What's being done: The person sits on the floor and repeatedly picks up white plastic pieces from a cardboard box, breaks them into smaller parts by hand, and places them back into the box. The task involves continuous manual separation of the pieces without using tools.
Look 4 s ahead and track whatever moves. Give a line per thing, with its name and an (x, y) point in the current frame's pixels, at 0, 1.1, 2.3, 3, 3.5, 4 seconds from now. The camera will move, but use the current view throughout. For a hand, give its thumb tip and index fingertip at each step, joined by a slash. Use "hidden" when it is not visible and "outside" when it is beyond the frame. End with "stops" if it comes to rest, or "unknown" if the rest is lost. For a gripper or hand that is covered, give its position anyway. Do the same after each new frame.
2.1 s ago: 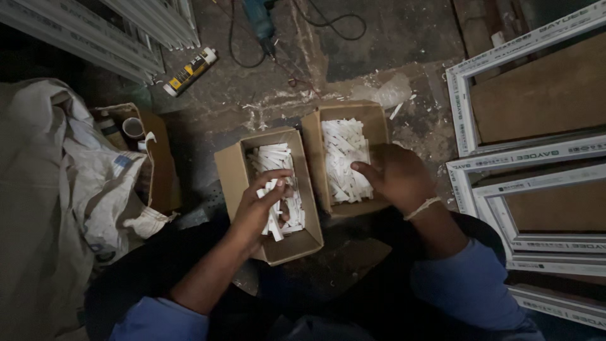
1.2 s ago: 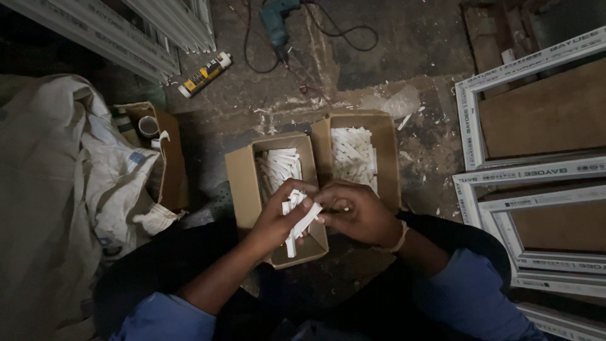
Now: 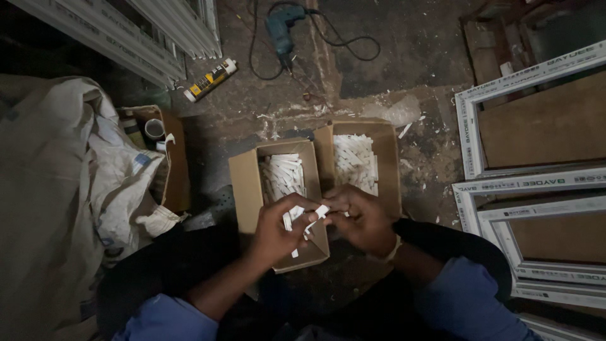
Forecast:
bunch of white plastic pieces: (292, 220) (281, 207) (267, 208) (267, 213) (276, 218) (291, 212)
white plastic strip: (317, 216) (321, 192) (316, 194) (316, 201) (319, 219) (321, 207)
left hand: (315, 214)/(315, 209) (309, 202)/(303, 185) (299, 202)/(289, 177) (303, 209)/(286, 198) (306, 220)/(298, 206) (318, 217)/(311, 203)
right hand: (329, 219)/(326, 203) (343, 197)/(370, 207) (335, 216)/(354, 220) (336, 212)/(339, 199) (331, 225)/(335, 227) (326, 209)/(327, 209)

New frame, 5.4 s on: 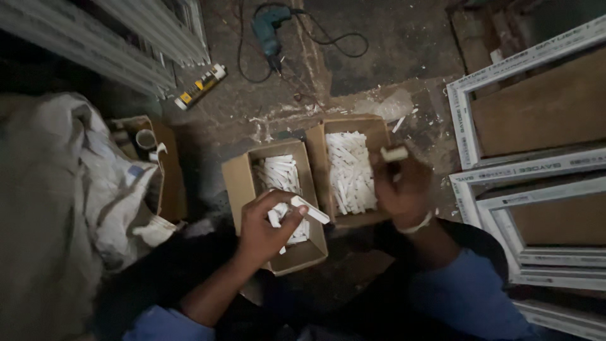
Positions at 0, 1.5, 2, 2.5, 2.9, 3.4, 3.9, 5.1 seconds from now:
bunch of white plastic pieces: (276, 218) hidden (277, 206) (285, 213) stops
white plastic strip: hidden (286, 233) (308, 200) (307, 202) (305, 206) (307, 207) (312, 204) (317, 216)
left hand: (302, 210)/(296, 201) (272, 195)/(295, 204) (301, 202)/(297, 192) (310, 214)/(304, 192) (310, 212)/(307, 194) (301, 207)/(311, 192) (304, 206)/(305, 192) (307, 213)/(303, 197)
right hand: (378, 163)/(379, 166) (290, 244)/(292, 231) (306, 218)/(315, 210) (307, 215)/(314, 207) (306, 225)/(310, 205) (311, 215)/(310, 203) (321, 204)/(319, 203) (322, 217)/(312, 204)

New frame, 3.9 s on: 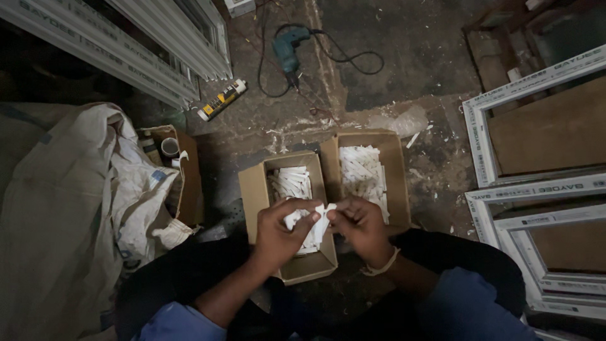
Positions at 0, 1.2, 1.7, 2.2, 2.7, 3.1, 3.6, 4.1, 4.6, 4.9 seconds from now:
bunch of white plastic pieces: (294, 219) (291, 222) (283, 228) (307, 228) (298, 217) (301, 218) hidden hidden hidden hidden
white plastic strip: (323, 214) (328, 226) hidden hidden hidden hidden hidden hidden hidden hidden
white plastic strip: hidden hidden hidden hidden (346, 204) (341, 220) (404, 172) (370, 204) (345, 225) (349, 223)
white plastic strip: hidden hidden hidden hidden hidden hidden (282, 201) (309, 214) (320, 220) (323, 219)
left hand: (315, 216)/(316, 201) (317, 223)/(315, 206) (274, 192)/(297, 192) (299, 201)/(312, 190) (292, 196)/(297, 178) (300, 205)/(295, 173) (290, 199)/(292, 179) (316, 217)/(317, 193) (321, 225)/(315, 188) (321, 225)/(315, 187)
right hand: (332, 215)/(330, 214) (332, 227)/(323, 214) (375, 182)/(382, 168) (309, 247)/(314, 227) (339, 215)/(333, 194) (321, 233)/(324, 231) (386, 176)/(394, 175) (348, 203)/(348, 206) (336, 231)/(328, 211) (347, 226)/(328, 209)

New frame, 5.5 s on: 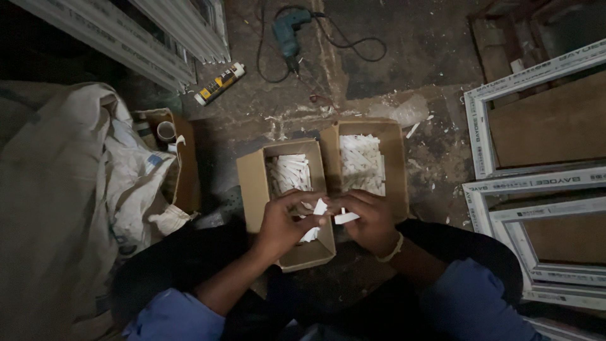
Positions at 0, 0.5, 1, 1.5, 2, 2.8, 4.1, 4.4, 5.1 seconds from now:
white plastic strip: (347, 218) (344, 219) (348, 216) (387, 183) (391, 171) (385, 184) (320, 202) (322, 205) (328, 214)
white plastic strip: (320, 207) (319, 216) (309, 209) (246, 172) (270, 187) hidden hidden hidden hidden
left hand: (323, 223)/(323, 195) (319, 216)/(320, 204) (307, 203)/(309, 197) (232, 161)/(230, 157) (261, 176)/(258, 172) (300, 194)/(296, 180) (319, 213)/(315, 190) (318, 215)/(317, 194) (323, 220)/(325, 199)
right hand: (347, 216)/(329, 200) (342, 215)/(328, 202) (335, 221)/(328, 201) (369, 176)/(376, 166) (376, 166)/(384, 155) (372, 186)/(382, 177) (326, 219)/(321, 207) (325, 219)/(324, 206) (330, 214)/(333, 211)

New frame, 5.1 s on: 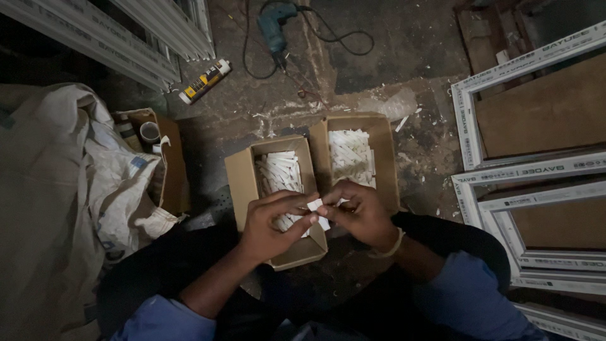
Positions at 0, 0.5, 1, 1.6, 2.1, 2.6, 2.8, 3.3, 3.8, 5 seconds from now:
white plastic strip: (318, 211) (296, 181) (306, 198) hidden hidden hidden hidden hidden hidden hidden
bunch of white plastic pieces: hidden hidden hidden hidden hidden hidden hidden (316, 186) (318, 162) (331, 173)
left hand: (313, 218)/(314, 196) (277, 186)/(273, 173) (295, 199)/(293, 182) (288, 185)/(284, 181) (259, 138)/(256, 136) (248, 159)/(241, 151) (255, 153)/(250, 145) (272, 130)/(263, 118) (301, 159)/(313, 146) (309, 180)/(288, 168)
right hand: (321, 212)/(324, 208) (398, 156)/(397, 140) (344, 187)/(347, 168) (362, 173)/(367, 162) (305, 189)/(301, 174) (258, 191)/(257, 166) (264, 201)/(266, 173) (303, 191)/(304, 170) (302, 150)/(310, 139) (327, 175)/(322, 176)

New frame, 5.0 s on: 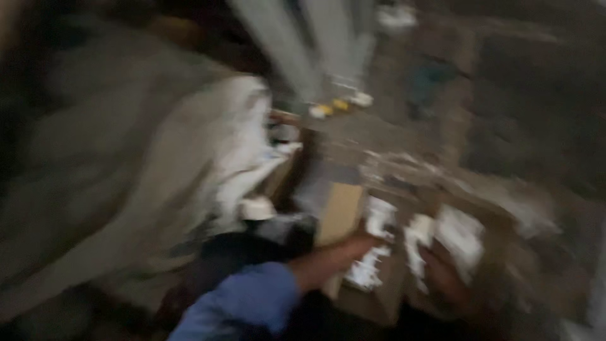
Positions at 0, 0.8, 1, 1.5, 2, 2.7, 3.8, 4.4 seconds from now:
bunch of white plastic pieces: (419, 242) (451, 210) (443, 218) (403, 233) (380, 236) (381, 217) (381, 220) (384, 234)
white plastic strip: hidden hidden hidden hidden (400, 239) (418, 227) (402, 242) (451, 255)
left hand: (395, 238)/(377, 215) (418, 205)/(409, 186) (408, 197)/(411, 187) (396, 227)/(401, 212) (392, 228)/(394, 222) (405, 230)/(399, 217) (397, 231)/(397, 219) (395, 252)/(402, 239)
right hand: (415, 242)/(407, 239) (432, 202)/(434, 197) (434, 219)/(436, 211) (418, 244)/(408, 229) (399, 247)/(397, 240) (422, 242)/(418, 233) (412, 243)/(406, 241) (469, 259)/(459, 246)

